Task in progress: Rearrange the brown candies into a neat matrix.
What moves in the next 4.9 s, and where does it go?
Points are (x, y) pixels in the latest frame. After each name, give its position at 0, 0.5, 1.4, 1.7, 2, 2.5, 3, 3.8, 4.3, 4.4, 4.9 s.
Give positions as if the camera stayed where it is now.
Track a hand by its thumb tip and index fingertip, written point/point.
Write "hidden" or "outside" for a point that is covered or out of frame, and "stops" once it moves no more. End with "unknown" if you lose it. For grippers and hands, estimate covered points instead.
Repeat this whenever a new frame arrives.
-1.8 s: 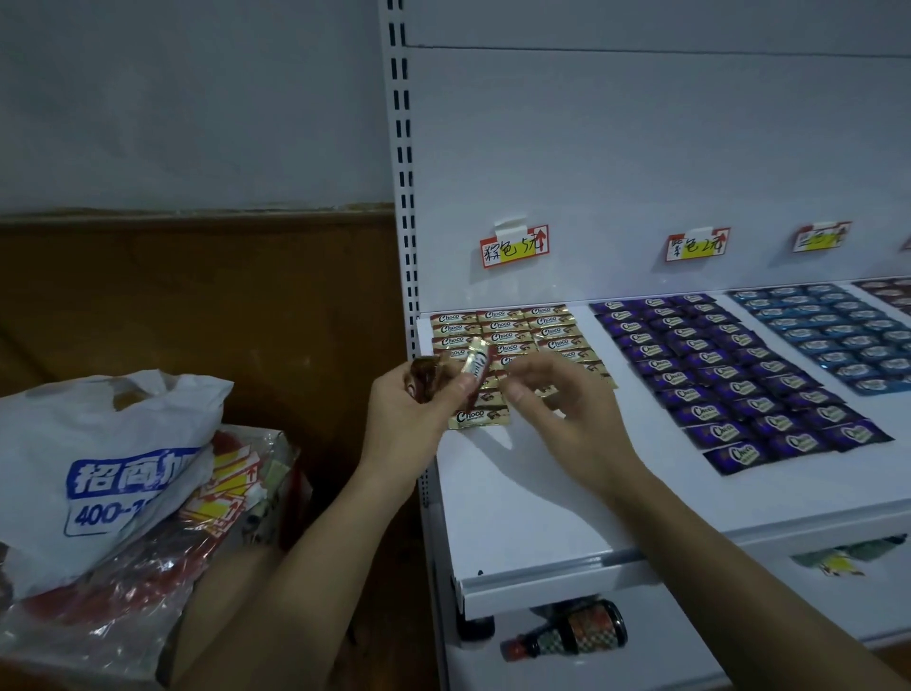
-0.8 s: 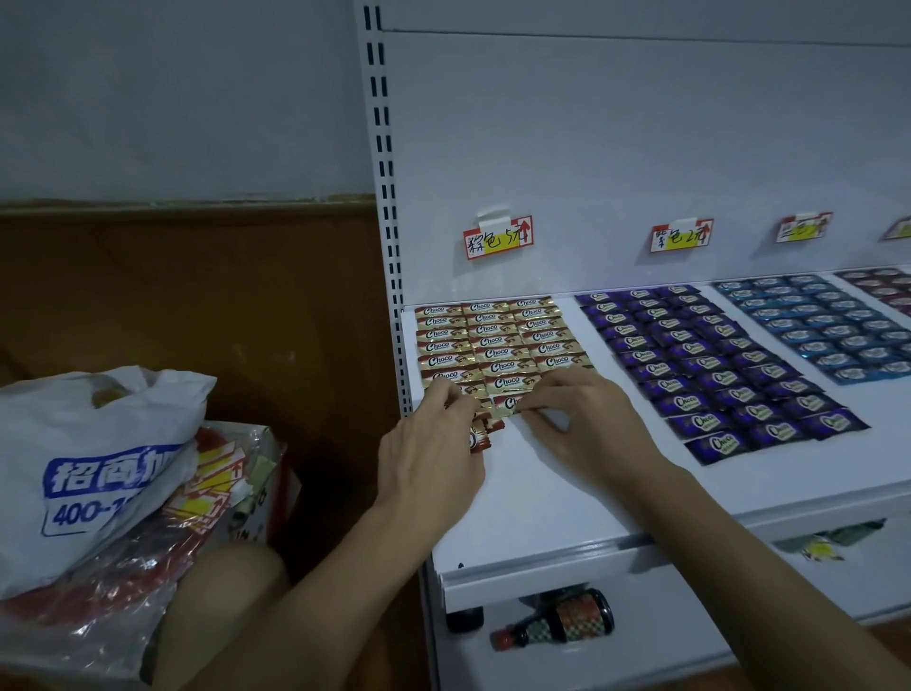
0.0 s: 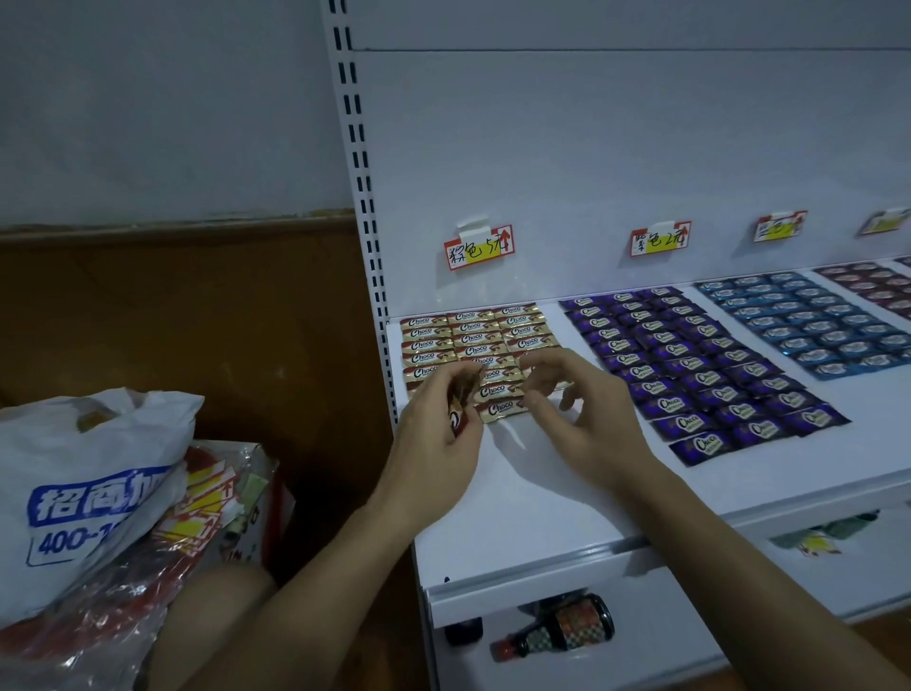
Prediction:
bunch of brown Choco candies: (461, 399) (486, 397) (527, 441) (527, 441) (527, 441) (489, 402) (429, 417) (382, 372) (389, 385) (387, 385) (379, 393)
brown Choco candy: hidden (526, 381) (560, 401) (559, 400) (559, 400) hidden hidden (564, 397) stops
brown Choco candy: hidden hidden hidden hidden hidden (511, 386) (462, 407) (453, 460) (437, 450) (437, 449) (435, 442)
left hand: (478, 408)/(489, 374) (521, 397)/(519, 381) (503, 447)/(523, 399) (506, 447)/(523, 401) (508, 446)/(523, 400) (517, 417)/(521, 407) (455, 390)/(474, 394) (401, 377)/(408, 389) (408, 372)/(424, 386) (405, 371)/(426, 382) (430, 397)/(418, 390)
right hand: (531, 390)/(523, 365) (543, 381)/(549, 376) (572, 405)/(571, 404) (572, 405)/(566, 400) (573, 405)/(564, 397) (529, 390)/(521, 371) (476, 385)/(472, 358) (467, 459)/(465, 448) (471, 457)/(453, 445) (470, 458)/(452, 444) (472, 435)/(453, 413)

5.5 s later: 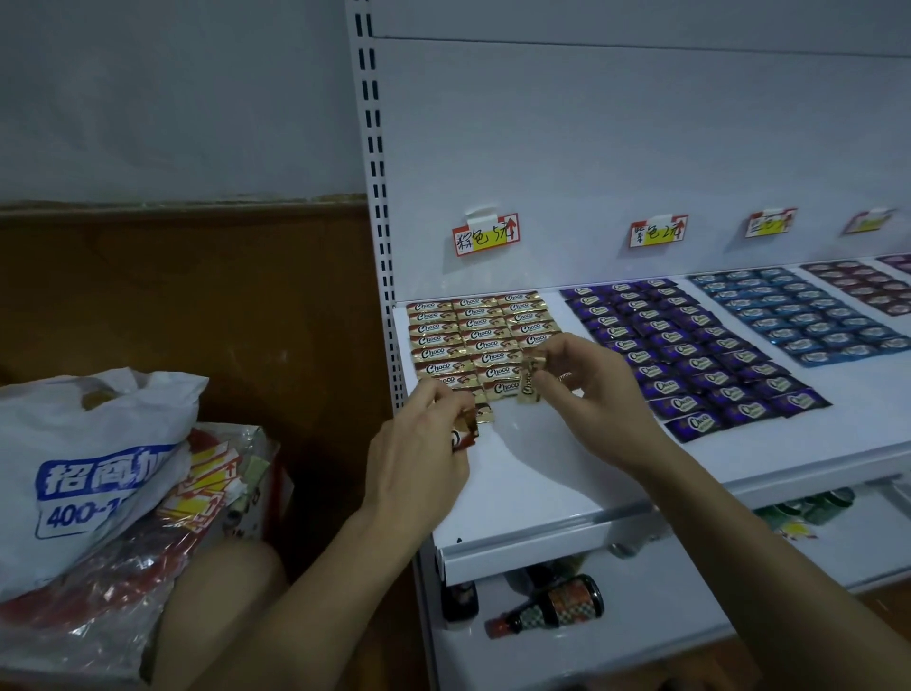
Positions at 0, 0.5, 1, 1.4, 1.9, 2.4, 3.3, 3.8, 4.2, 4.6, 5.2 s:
bunch of brown Choco candies: (464, 429) (468, 437) (468, 439) (466, 431) (521, 386) (523, 418) (541, 439) (541, 438) (500, 406) (426, 393) (396, 428)
brown Choco candy: (530, 378) (531, 414) (516, 408) (514, 408) hidden hidden hidden hidden hidden hidden (514, 406)
brown Choco candy: hidden hidden hidden hidden (548, 367) (597, 362) (570, 397) (568, 397) (571, 396) stops
brown Choco candy: hidden hidden hidden hidden hidden hidden hidden hidden hidden (467, 379) (482, 448)
left hand: (453, 438)/(472, 391) (464, 441)/(473, 396) (463, 440)/(474, 396) (461, 440)/(478, 387) (545, 409)/(554, 338) (523, 412)/(547, 379) (528, 441)/(543, 391) (530, 441)/(547, 389) (513, 426)/(529, 346) (449, 386)/(468, 392) (411, 398)/(428, 402)
right hand: (537, 376)/(532, 370) (555, 422)/(531, 405) (530, 423)/(516, 412) (534, 416)/(521, 399) (563, 364)/(560, 369) (600, 369)/(598, 358) (576, 412)/(577, 405) (577, 412)/(573, 395) (525, 405)/(520, 386) (481, 387)/(490, 370) (494, 439)/(498, 421)

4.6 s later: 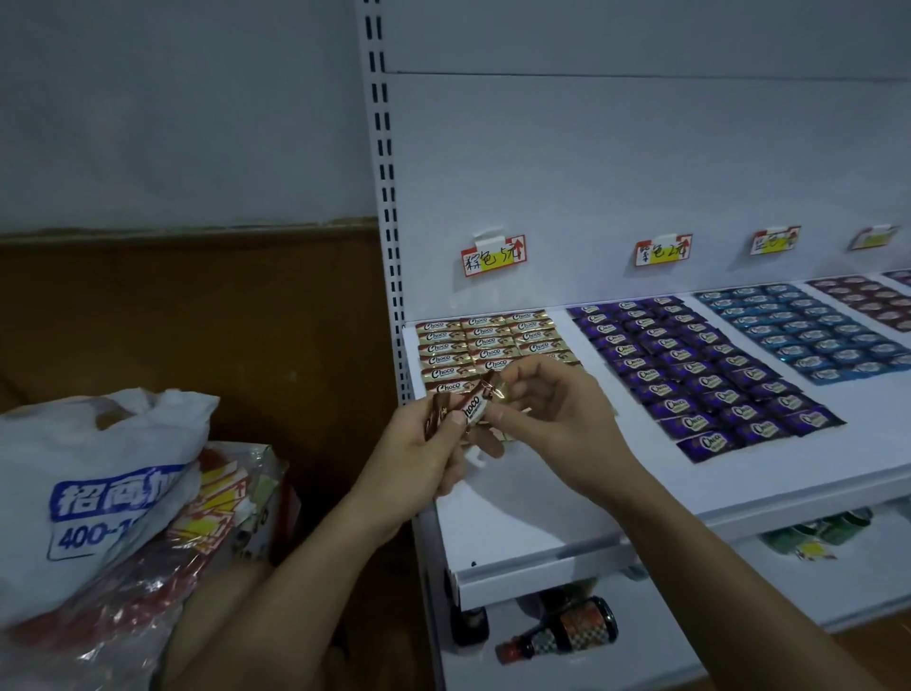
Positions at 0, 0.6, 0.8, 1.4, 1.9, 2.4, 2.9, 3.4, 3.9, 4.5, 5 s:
bunch of brown Choco candies: (437, 415) (408, 449) (403, 455) (408, 439) (448, 457) (486, 475) (485, 482) (485, 480) (482, 428) (523, 459) (553, 482)
brown Choco candy: (478, 400) (492, 471) (493, 475) (468, 461) stops
brown Choco candy: hidden hidden (419, 427) (433, 418) (487, 423) (553, 445) (539, 455) (531, 450) (547, 446) stops
brown Choco candy: hidden hidden hidden hidden hidden hidden hidden hidden hidden (574, 414) (588, 435)
left hand: (460, 407)/(479, 413) (423, 419)/(440, 423) (420, 413)/(457, 420) (421, 396)/(433, 396) (467, 414)/(468, 414) (493, 465)/(493, 441) (493, 468)/(493, 448) (495, 469)/(494, 451) (457, 356)/(496, 345) (528, 410)/(546, 405) (551, 458)/(557, 449)
right hand: (492, 409)/(501, 391) (505, 460)/(509, 442) (511, 475)/(499, 467) (506, 482)/(476, 458) (488, 425)/(500, 402) (554, 429)/(572, 429) (548, 471)/(541, 458) (545, 471)/(532, 451) (524, 422)/(526, 415) (580, 418)/(582, 413) (617, 439)/(598, 423)

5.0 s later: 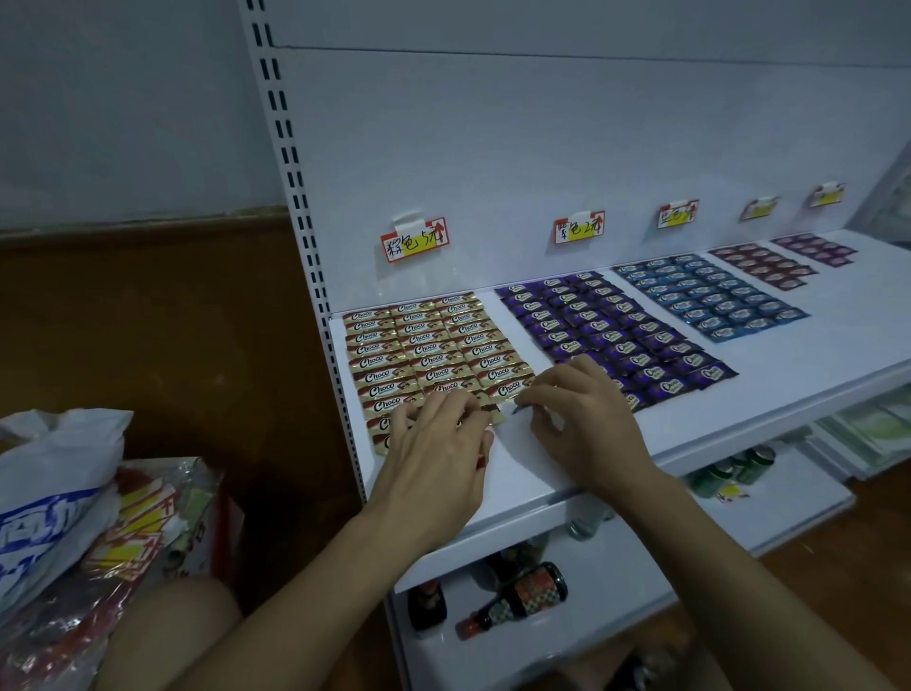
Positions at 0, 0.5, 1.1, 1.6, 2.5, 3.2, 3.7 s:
brown Choco candy: hidden hidden hidden (447, 437) (490, 446) (477, 443) (475, 442)
left hand: (478, 434)/(486, 425) (479, 435)/(484, 428) (480, 434)/(484, 428) (418, 365)/(458, 334) (439, 434)/(448, 417) (432, 431)/(432, 406) (432, 435)/(429, 404)
right hand: (542, 409)/(523, 396) (538, 413)/(527, 405) (532, 418)/(519, 402) (465, 425)/(468, 411) (517, 456)/(503, 439) (514, 463)/(487, 445) (515, 461)/(485, 442)

